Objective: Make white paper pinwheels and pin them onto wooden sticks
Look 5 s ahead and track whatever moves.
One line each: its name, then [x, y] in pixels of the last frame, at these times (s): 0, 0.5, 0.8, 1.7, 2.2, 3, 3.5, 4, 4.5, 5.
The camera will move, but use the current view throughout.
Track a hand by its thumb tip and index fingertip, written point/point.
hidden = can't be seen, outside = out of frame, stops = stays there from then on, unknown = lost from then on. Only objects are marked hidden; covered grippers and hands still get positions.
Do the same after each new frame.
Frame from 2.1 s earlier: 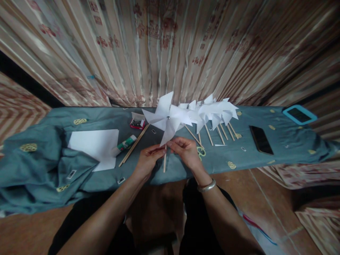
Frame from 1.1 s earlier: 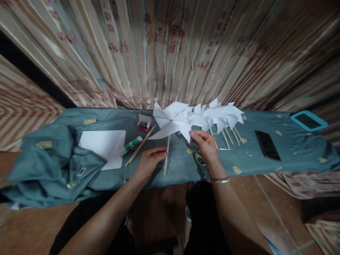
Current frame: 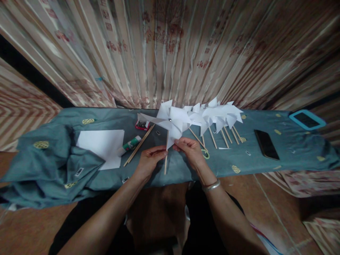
right hand: [174, 141]/[175, 145] [170, 143]/[171, 148] [199, 128]/[197, 133] [190, 132]/[189, 134] [181, 137]/[182, 143] [172, 143]/[173, 152] [167, 146]/[170, 154] [198, 129]/[196, 129] [193, 131]/[193, 132] [186, 134]/[187, 136]

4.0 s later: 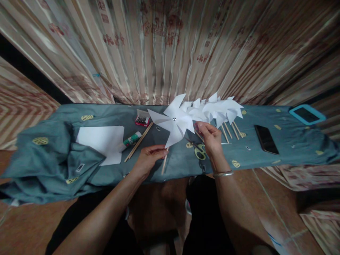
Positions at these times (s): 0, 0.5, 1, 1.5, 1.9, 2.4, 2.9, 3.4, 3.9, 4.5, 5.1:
white paper pinwheel on a wooden stick: [174, 122] [172, 121] [171, 120] [169, 119] [169, 119] [169, 120] [170, 120] [170, 119] [173, 121] [170, 119] [168, 118]
right hand: [198, 124]/[197, 124] [193, 126]/[193, 127] [186, 129]/[187, 132] [180, 133]/[180, 137] [178, 135]/[178, 138] [176, 136]/[176, 139] [171, 138]/[173, 143] [199, 124]/[199, 129] [196, 124]/[197, 124] [189, 128]/[190, 130] [180, 135]/[181, 140]

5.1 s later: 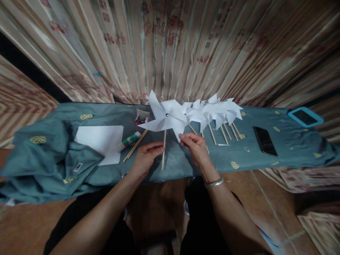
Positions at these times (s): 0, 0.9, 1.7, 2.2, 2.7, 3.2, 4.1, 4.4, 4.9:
white paper pinwheel on a wooden stick: [167, 118] [168, 119] [168, 119] [175, 125] [173, 123] [169, 122] [169, 121] [170, 120] [176, 121]
left hand: [168, 147]/[165, 144] [169, 148]/[166, 145] [169, 149]/[166, 145] [169, 155]/[167, 151] [169, 153]/[167, 150] [168, 151]/[164, 147] [169, 150]/[166, 146] [172, 149]/[169, 145] [175, 150]/[173, 146]
right hand: [180, 136]/[181, 140] [172, 140]/[173, 144] [171, 140]/[173, 145] [197, 125]/[197, 124] [192, 127]/[193, 129] [184, 132]/[185, 134] [177, 137]/[177, 140] [172, 138]/[173, 142] [170, 143]/[173, 145]

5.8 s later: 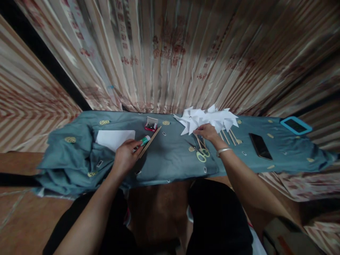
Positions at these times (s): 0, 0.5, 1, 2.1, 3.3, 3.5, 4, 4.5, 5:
square sheet of white paper: [115, 140] [115, 140] [115, 140] [118, 145] [165, 157] [167, 158] [164, 152] [161, 152] [160, 152]
left hand: [142, 146]/[144, 143] [132, 149]/[134, 145] [127, 162]/[129, 158] [121, 158]/[124, 159] [170, 177]/[174, 178] [171, 176]/[173, 172] [158, 168]/[164, 156] [162, 177]/[165, 162] [162, 178]/[165, 163]
right hand: [195, 132]/[196, 133] [192, 133]/[192, 134] [154, 157]/[151, 156] [153, 155]/[151, 157] [185, 172]/[179, 158] [181, 171]/[176, 170] [170, 151]/[169, 143] [167, 149]/[166, 144] [167, 149]/[165, 144]

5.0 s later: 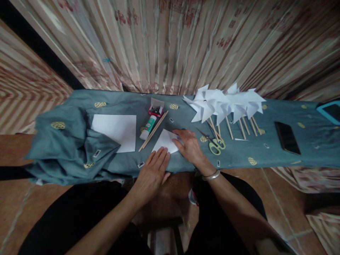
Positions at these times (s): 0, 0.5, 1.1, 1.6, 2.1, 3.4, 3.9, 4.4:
square sheet of white paper: [166, 142] [169, 142] [170, 145] [190, 146] [180, 153] [173, 151] [169, 149] [169, 148]
left hand: [168, 171]/[171, 154] [165, 170]/[169, 155] [151, 180]/[157, 164] [172, 174]/[192, 163] [177, 167]/[180, 167] [165, 166]/[167, 162] [156, 157]/[156, 144] [170, 170]/[177, 157]
right hand: [174, 139]/[171, 132] [183, 143]/[187, 130] [190, 145]/[187, 140] [201, 161]/[199, 161] [198, 161]/[188, 154] [189, 157]/[188, 160] [182, 145]/[181, 147] [181, 146]/[180, 147]

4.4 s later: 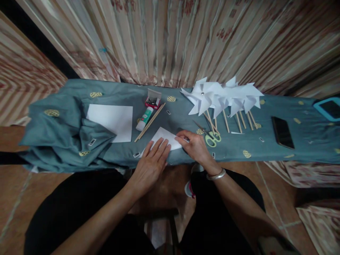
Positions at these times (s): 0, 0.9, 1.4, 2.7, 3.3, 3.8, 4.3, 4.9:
square sheet of white paper: [165, 140] [164, 140] [165, 141] [166, 142] [180, 134] [181, 143] [183, 141] [183, 140]
left hand: [165, 160]/[172, 148] [165, 161]/[170, 149] [162, 163]/[169, 149] [134, 172]/[146, 157] [144, 135]/[146, 127] [161, 140]/[165, 152] [168, 146]/[167, 157] [167, 141]/[164, 133]
right hand: [177, 137]/[176, 139] [176, 137]/[175, 137] [176, 148]/[181, 133] [191, 144]/[192, 144] [209, 150]/[209, 149] [214, 152]/[213, 150] [215, 148]/[213, 146] [198, 142]/[191, 136]

